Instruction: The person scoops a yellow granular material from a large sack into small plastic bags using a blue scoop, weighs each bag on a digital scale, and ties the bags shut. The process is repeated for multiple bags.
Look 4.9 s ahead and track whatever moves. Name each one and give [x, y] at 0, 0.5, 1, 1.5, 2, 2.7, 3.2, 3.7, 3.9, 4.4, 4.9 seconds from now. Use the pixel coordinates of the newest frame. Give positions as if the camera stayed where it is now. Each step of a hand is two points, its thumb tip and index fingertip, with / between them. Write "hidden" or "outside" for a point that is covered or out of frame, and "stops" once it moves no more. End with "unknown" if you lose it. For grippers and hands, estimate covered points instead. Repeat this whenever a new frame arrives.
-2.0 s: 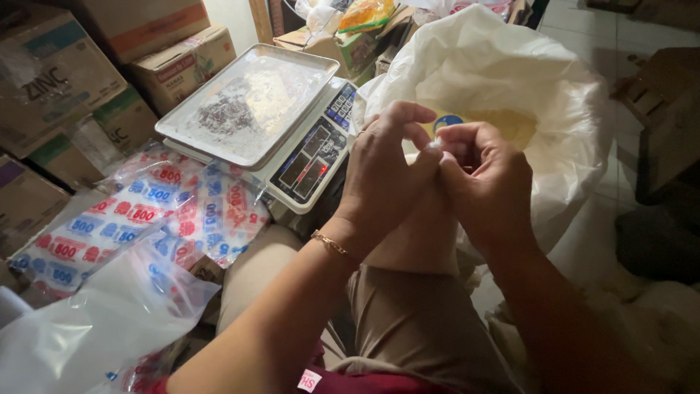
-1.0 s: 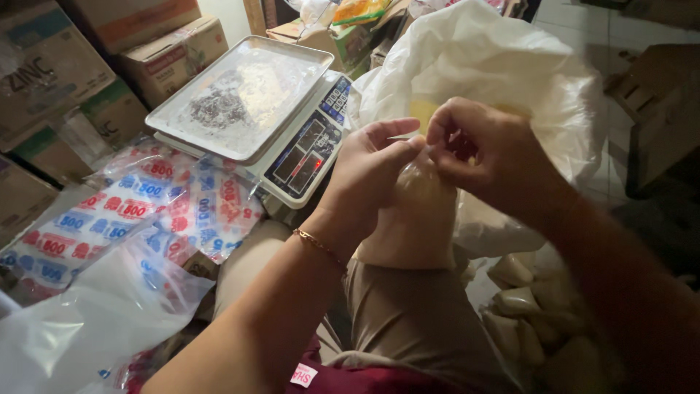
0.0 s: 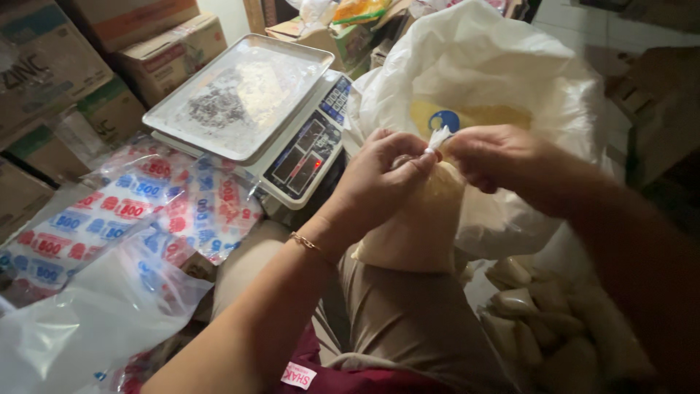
knotted plastic bag of yellow granules: [416, 221] [416, 218] [415, 223] [417, 223] [418, 225] [424, 236] [415, 220] [448, 217] [506, 226] [649, 303] [699, 376]
open clear plastic bag: [98, 315] [98, 315] [98, 315] [98, 315] [98, 315] [98, 315] [175, 218] [397, 162] [149, 271] stops
left hand: [432, 160]/[428, 157] [433, 160]/[422, 146] [441, 158]/[421, 141] [435, 154]/[423, 143] [440, 160]/[422, 139] [440, 173]/[422, 149] [411, 279]/[378, 191] [444, 275]/[418, 216] [493, 259]/[466, 226] [620, 310]/[587, 289] [628, 349]/[614, 312]
right hand: [455, 141]/[451, 165] [438, 126]/[440, 143] [440, 125]/[434, 139] [452, 121]/[452, 136] [439, 126]/[436, 141] [450, 133]/[440, 144] [481, 197]/[429, 197] [457, 250]/[471, 196] [512, 274]/[527, 218] [655, 340]/[654, 315] [695, 389]/outside

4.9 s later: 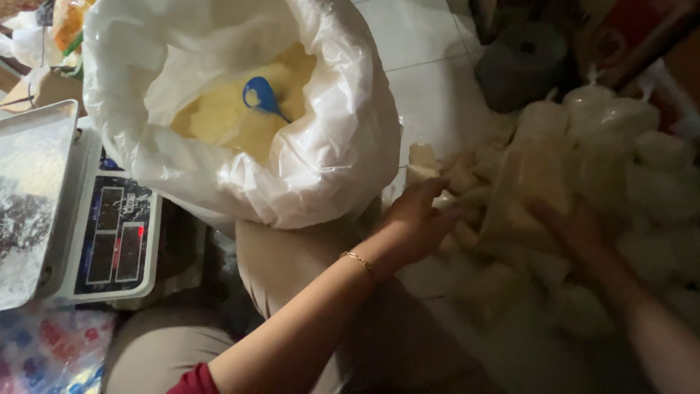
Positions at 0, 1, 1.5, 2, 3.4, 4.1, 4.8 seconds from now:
knotted plastic bag of yellow granules: [532, 188] [546, 187] [500, 176] hidden hidden hidden hidden
open clear plastic bag: outside outside outside outside outside [39, 350] [126, 304]
left hand: [459, 216]/[444, 186] [456, 218]/[443, 190] [430, 207]/[428, 175] [292, 220]/[304, 197] outside outside outside/[6, 265]
right hand: [530, 204]/[546, 200] [562, 199]/[583, 183] [505, 186]/[511, 159] [355, 76]/[350, 33] outside outside [5, 287]/[44, 271]

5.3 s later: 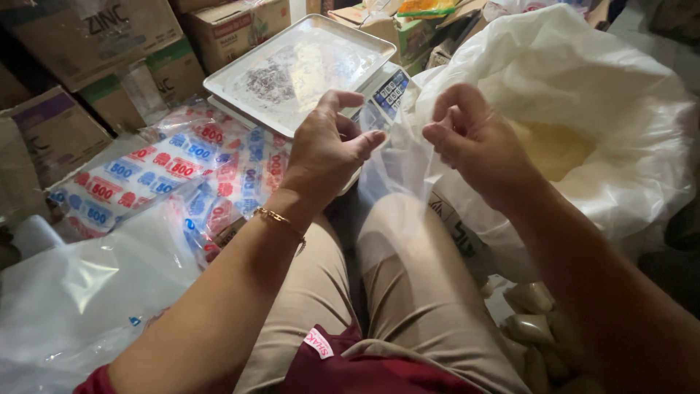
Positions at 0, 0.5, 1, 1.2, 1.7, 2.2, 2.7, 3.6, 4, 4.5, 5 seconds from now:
open clear plastic bag: [396, 175] [396, 186] [399, 209] [399, 204] [404, 199] [407, 201] [403, 203] [395, 203] [392, 201] [398, 195] [395, 188]
clear plastic scooping cup: hidden hidden hidden hidden hidden hidden [507, 132] [528, 169] [508, 180] [485, 175] [487, 167]
left hand: [381, 134]/[360, 102] [371, 164]/[392, 149] [391, 179]/[404, 162] [388, 181]/[405, 165] [398, 179]/[414, 167] [392, 182]/[409, 169] [386, 182]/[402, 166] [380, 178]/[394, 156] [380, 177]/[394, 155] [379, 174]/[392, 152] [380, 171]/[393, 152]
right hand: [422, 133]/[428, 122] [427, 160]/[414, 138] [435, 164]/[425, 163] [498, 130]/[502, 129] [453, 216]/[460, 224] [469, 178]/[473, 171] [530, 153]/[516, 110] [519, 170]/[524, 164] [509, 168]/[513, 166] [482, 157]/[478, 162] [446, 149]/[437, 139]

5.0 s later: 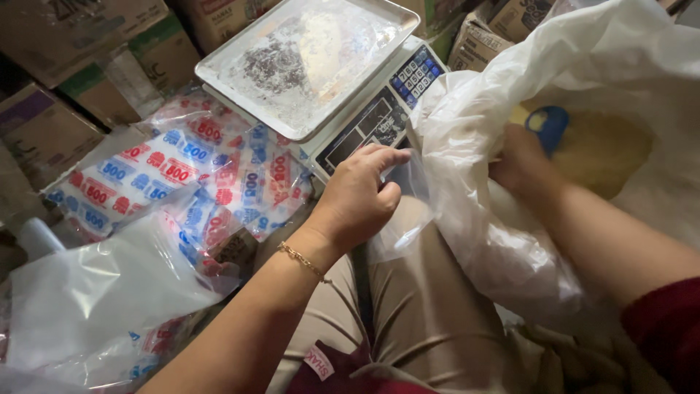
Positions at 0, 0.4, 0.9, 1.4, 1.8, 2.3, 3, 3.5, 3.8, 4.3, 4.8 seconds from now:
open clear plastic bag: [400, 214] [399, 211] [417, 189] [465, 156] [466, 155] [460, 155] [451, 167] [436, 175] [425, 174] [431, 171] [452, 180]
clear plastic scooping cup: [527, 164] [529, 157] [533, 146] [659, 132] outside [655, 105] [648, 46] [588, 151] [539, 170] [512, 198] [503, 165]
left hand: [389, 181]/[407, 157] [389, 176]/[406, 151] [414, 138]/[429, 122] [542, 62]/[555, 62] [566, 78]/[556, 85] [604, 69]/[586, 86] [550, 49]/[564, 46] [498, 81]/[506, 82] [463, 98]/[477, 90] [476, 40]/[481, 41] [501, 85]/[516, 78]
right hand: [476, 145]/[466, 131] [479, 149]/[477, 127] [533, 169]/[526, 149] [684, 173]/[648, 147] outside outside outside [593, 163]/[665, 111] [545, 188]/[584, 139] [511, 180]/[510, 178] [498, 165]/[486, 155]

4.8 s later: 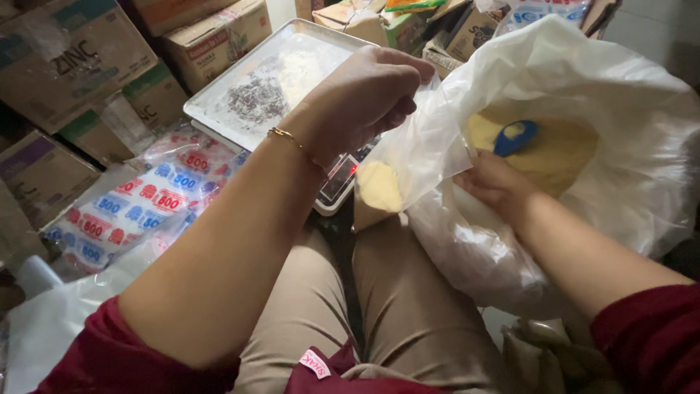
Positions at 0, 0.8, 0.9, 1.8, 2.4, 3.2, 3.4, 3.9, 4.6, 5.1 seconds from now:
open clear plastic bag: [399, 162] [400, 160] [404, 159] [398, 157] [404, 143] [398, 124] [384, 140] [397, 132] [411, 146] [403, 146]
clear plastic scooping cup: [459, 159] [568, 87] [581, 73] [501, 54] [555, 107] hidden hidden hidden [500, 170] [547, 125]
left hand: [422, 79]/[437, 75] [458, 37]/[451, 44] [457, 49]/[451, 55] [447, 55]/[444, 60] [423, 49]/[440, 40] outside [352, 36]/[370, 33] [387, 30]/[383, 49] [412, 50]/[429, 40] [417, 55]/[429, 42]
right hand: [454, 159]/[444, 152] [623, 116]/[577, 108] [655, 107]/[594, 89] [507, 39]/outside [585, 87]/[604, 81] [455, 41]/[456, 60] [432, 61]/[433, 72] [463, 61]/[462, 74] [510, 200]/[517, 154] [572, 156]/[564, 115]

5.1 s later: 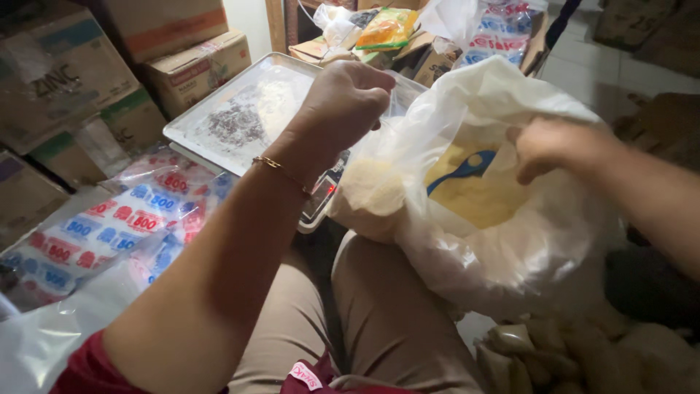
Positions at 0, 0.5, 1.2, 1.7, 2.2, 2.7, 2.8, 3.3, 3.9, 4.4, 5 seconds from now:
open clear plastic bag: [377, 175] [381, 173] [383, 177] [379, 183] [389, 184] [384, 185] [383, 185] [383, 175] [393, 183] [378, 127] [243, 99]
clear plastic scooping cup: [505, 153] [460, 192] [456, 177] [510, 134] [527, 80] [493, 67] [485, 66] [526, 116] hidden hidden hidden
left hand: [386, 94]/[396, 83] [396, 95]/[402, 83] [398, 91]/[406, 77] [413, 95]/[428, 84] [421, 103]/[435, 102] [420, 101]/[431, 101] [417, 100]/[429, 91] [397, 92]/[409, 79] [412, 96]/[433, 93] [304, 148]/[327, 161] [186, 95]/[199, 111]
right hand: [529, 181]/[519, 144] [465, 209]/[471, 181] [457, 186]/[451, 177] [545, 157]/[525, 140] [598, 89]/[558, 44] [520, 61]/outside [518, 60]/outside [551, 119]/[577, 83] [412, 139]/[416, 131] [400, 10]/[417, 30] [303, 1]/[311, 17]

